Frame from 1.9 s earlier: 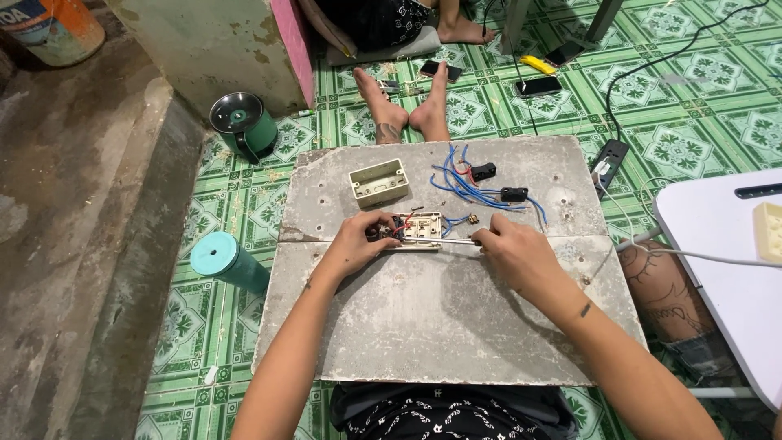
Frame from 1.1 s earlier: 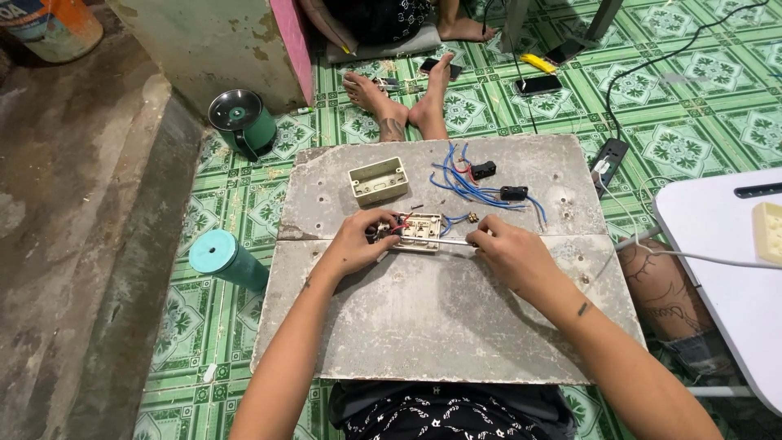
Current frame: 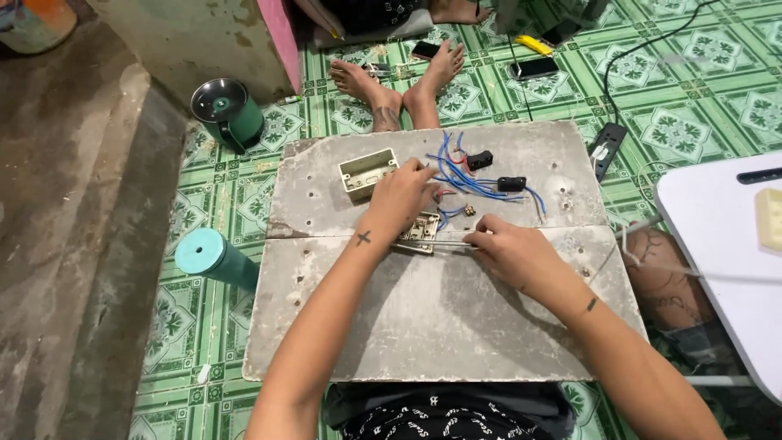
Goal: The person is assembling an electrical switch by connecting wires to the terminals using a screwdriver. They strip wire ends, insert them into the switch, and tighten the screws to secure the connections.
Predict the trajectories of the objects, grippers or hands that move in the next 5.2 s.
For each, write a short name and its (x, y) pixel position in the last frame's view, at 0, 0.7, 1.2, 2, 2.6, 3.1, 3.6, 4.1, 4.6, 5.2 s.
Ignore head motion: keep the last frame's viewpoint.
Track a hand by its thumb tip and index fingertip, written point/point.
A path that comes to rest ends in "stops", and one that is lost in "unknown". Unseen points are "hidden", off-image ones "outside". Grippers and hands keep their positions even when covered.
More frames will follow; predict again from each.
left hand: (433, 188)/(435, 176) (387, 238)/(391, 217) (386, 241)/(390, 217) (384, 243)/(388, 219) (383, 243)/(388, 219) (385, 245)/(388, 221) (384, 246)/(389, 221) (387, 244)/(389, 220) (388, 241)/(391, 227) (391, 241)/(391, 235)
right hand: (477, 253)/(472, 245) (485, 252)/(480, 241) (480, 252)/(475, 238) (472, 253)/(467, 239) (471, 254)/(465, 238) (472, 250)/(467, 236) (472, 254)/(464, 243) (467, 251)/(462, 243) (469, 254)/(461, 245) (467, 255)/(454, 244)

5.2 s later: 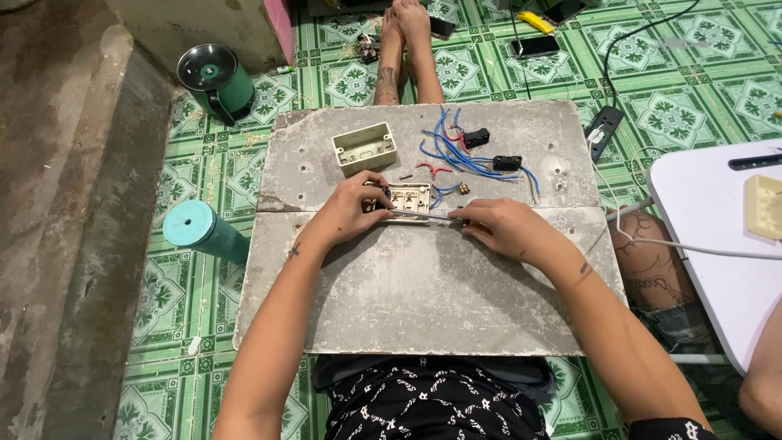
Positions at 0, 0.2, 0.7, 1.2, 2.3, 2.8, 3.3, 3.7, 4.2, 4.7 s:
yellow and red screwdriver: (462, 220) (462, 221) (471, 222) (475, 223) (476, 216) stops
right hand: (466, 231)/(453, 219) (465, 233)/(453, 218) (469, 240)/(463, 216) (489, 234)/(489, 220) (489, 230)/(487, 218) (485, 227)/(482, 209) (485, 230)/(480, 213) (492, 227)/(483, 205) stops

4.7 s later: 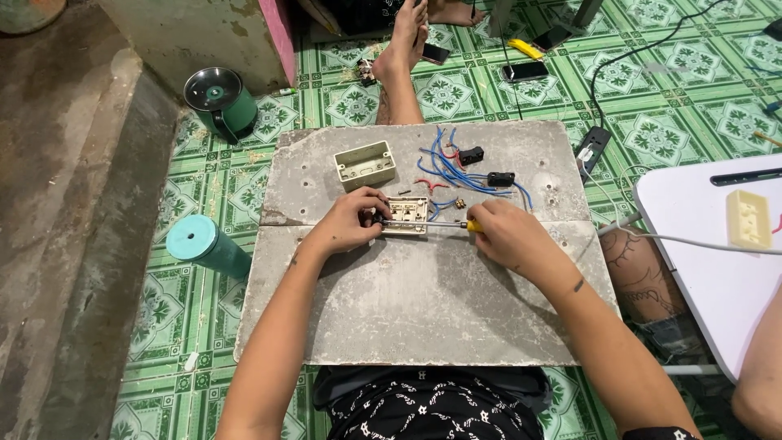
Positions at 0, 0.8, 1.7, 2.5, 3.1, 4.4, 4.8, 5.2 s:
cream switch plate with black module: (401, 215) (401, 215) (401, 217) (394, 196) (403, 178) (440, 251) stops
yellow and red screwdriver: (470, 225) (469, 229) (479, 220) (492, 210) (493, 210) (471, 214) (456, 224) (459, 225)
metal screwdriver shaft: (426, 224) (427, 225) (438, 219) (445, 200) (445, 200) (419, 198) (405, 198) (350, 181)
left hand: (378, 226)/(388, 218) (378, 226)/(389, 217) (381, 227)/(388, 216) (386, 212)/(376, 186) (392, 209)/(392, 192) (431, 236)/(432, 213) (408, 198)/(421, 213) (347, 174)/(364, 183)
right hand: (482, 234)/(476, 216) (477, 238)/(471, 222) (481, 229)/(483, 216) (491, 218)/(491, 205) (487, 217)/(488, 204) (461, 219)/(460, 204) (447, 234)/(445, 213) (451, 232)/(448, 213)

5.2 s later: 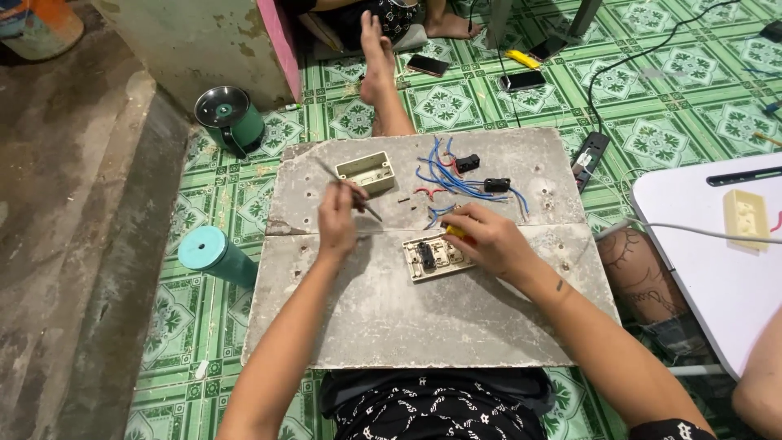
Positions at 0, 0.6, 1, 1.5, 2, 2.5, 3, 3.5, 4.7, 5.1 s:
yellow and red screwdriver: (455, 230) (460, 216) (461, 215) (456, 219) (452, 224) (453, 226) (456, 218) (479, 196) (492, 202) (492, 204)
metal screwdriver shaft: (349, 189) (423, 215) (425, 215) (426, 222) (427, 224) (428, 225) (425, 220) (432, 220) (451, 237) (452, 239)
left hand: (346, 183)/(362, 191) (408, 219)/(414, 214) (409, 220)/(414, 218) (409, 225)/(415, 220) (414, 225)/(417, 220) (415, 226)/(418, 222) (419, 223)/(422, 219) (428, 235)/(431, 205) (421, 275)/(435, 251) (421, 274)/(437, 252)
right hand: (447, 237)/(444, 219) (457, 221)/(452, 204) (457, 219)/(452, 204) (460, 223)/(450, 209) (455, 228)/(450, 217) (455, 231)/(453, 219) (455, 222)/(460, 206) (483, 194)/(499, 168) (508, 195)/(513, 158) (508, 195)/(513, 159)

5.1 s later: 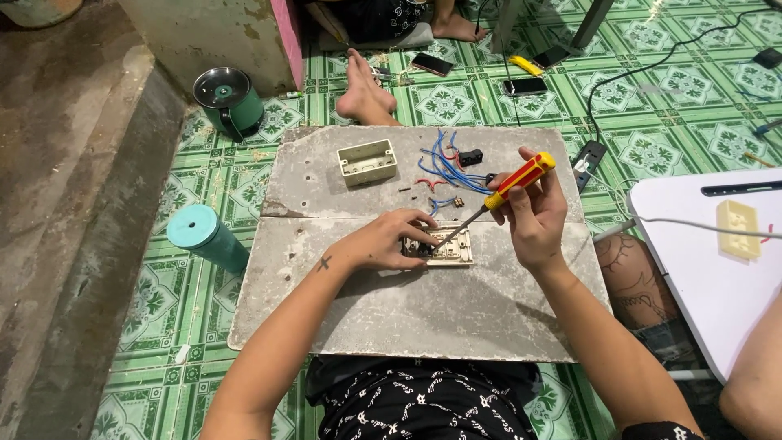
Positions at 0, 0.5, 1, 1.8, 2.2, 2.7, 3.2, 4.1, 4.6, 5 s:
yellow and red screwdriver: (501, 194) (499, 196) (479, 207) (439, 194) (443, 190) (443, 191) (440, 196) (432, 204) stops
metal screwdriver shaft: (458, 229) (457, 231) (446, 240) (434, 239) (438, 234) (437, 232) (435, 236) stops
right hand: (518, 185)/(525, 151) (511, 189)/(521, 154) (469, 219)/(506, 162) (422, 180)/(421, 164) (429, 180)/(422, 152) (430, 177)/(426, 152) (423, 187)/(417, 163) (431, 193)/(400, 169) (437, 198)/(410, 175) (437, 201)/(417, 183)

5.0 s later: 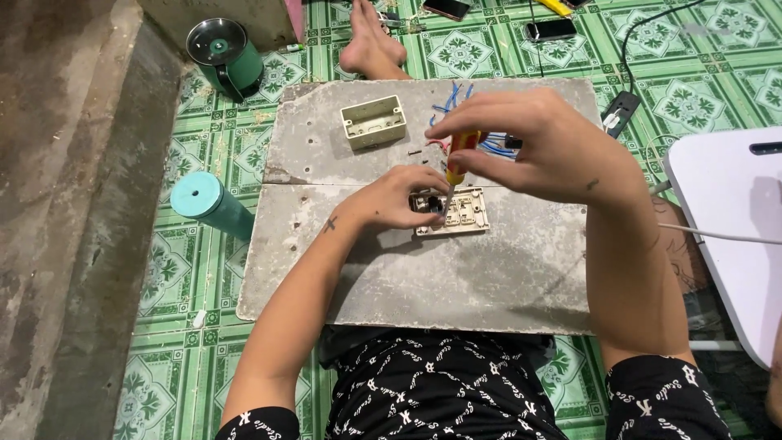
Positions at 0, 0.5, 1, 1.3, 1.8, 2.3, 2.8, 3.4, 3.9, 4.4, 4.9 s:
yellow and red screwdriver: (457, 166) (463, 165) (459, 162) (464, 162) (474, 166) (475, 166) (473, 165) (470, 163) (471, 160) (473, 160) (515, 138)
metal screwdriver shaft: (447, 203) (452, 199) (451, 195) (454, 193) (459, 196) (458, 198) (456, 200) (451, 199) (453, 194) (449, 200) (487, 173)
left hand: (440, 220)/(447, 197) (444, 211)/(461, 203) (457, 215)/(447, 206) (452, 210)/(464, 204) (452, 208)/(463, 203) (457, 216)/(466, 207) (459, 220)/(453, 212) (459, 227)/(454, 209) (449, 205)/(464, 195) (451, 216)/(466, 205) (427, 228)/(453, 199)
right hand: (457, 161)/(435, 139) (471, 148)/(444, 133) (448, 158)/(428, 140) (459, 154)/(438, 135) (451, 154)/(436, 139) (447, 163)/(429, 140) (443, 161)/(427, 135) (436, 158)/(419, 121) (439, 153)/(422, 116) (444, 141)/(426, 113) (473, 111)/(469, 97)

